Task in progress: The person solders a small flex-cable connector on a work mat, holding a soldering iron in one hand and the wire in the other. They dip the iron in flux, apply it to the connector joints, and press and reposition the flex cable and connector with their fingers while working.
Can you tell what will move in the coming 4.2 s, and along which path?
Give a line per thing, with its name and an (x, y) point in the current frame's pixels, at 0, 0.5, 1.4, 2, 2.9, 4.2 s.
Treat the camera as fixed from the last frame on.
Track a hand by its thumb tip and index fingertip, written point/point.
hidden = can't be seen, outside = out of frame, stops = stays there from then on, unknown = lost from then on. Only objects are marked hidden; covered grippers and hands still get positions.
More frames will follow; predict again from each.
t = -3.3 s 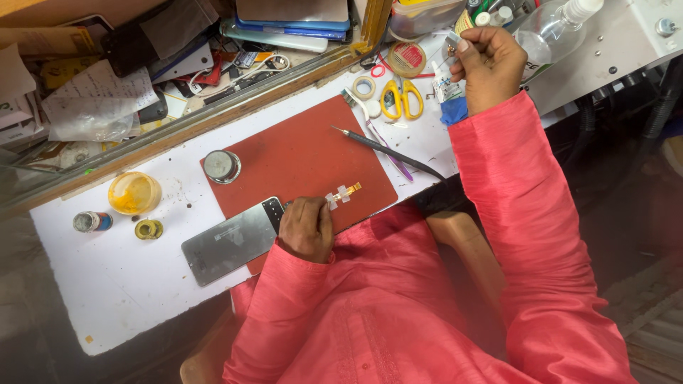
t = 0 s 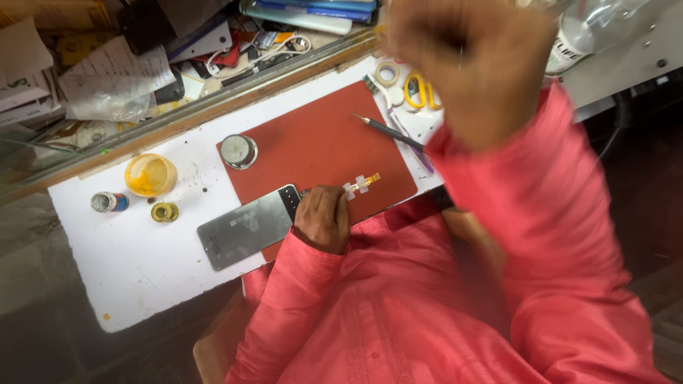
small metal blade: hidden (380, 201) (365, 194) (375, 201) (363, 195) (357, 195)
right hand: (376, 64)/(381, 64) (389, 208)/(383, 194) (373, 199)/(372, 190) (383, 212)/(376, 194) (369, 202)/(367, 192) (363, 205)/(359, 195)

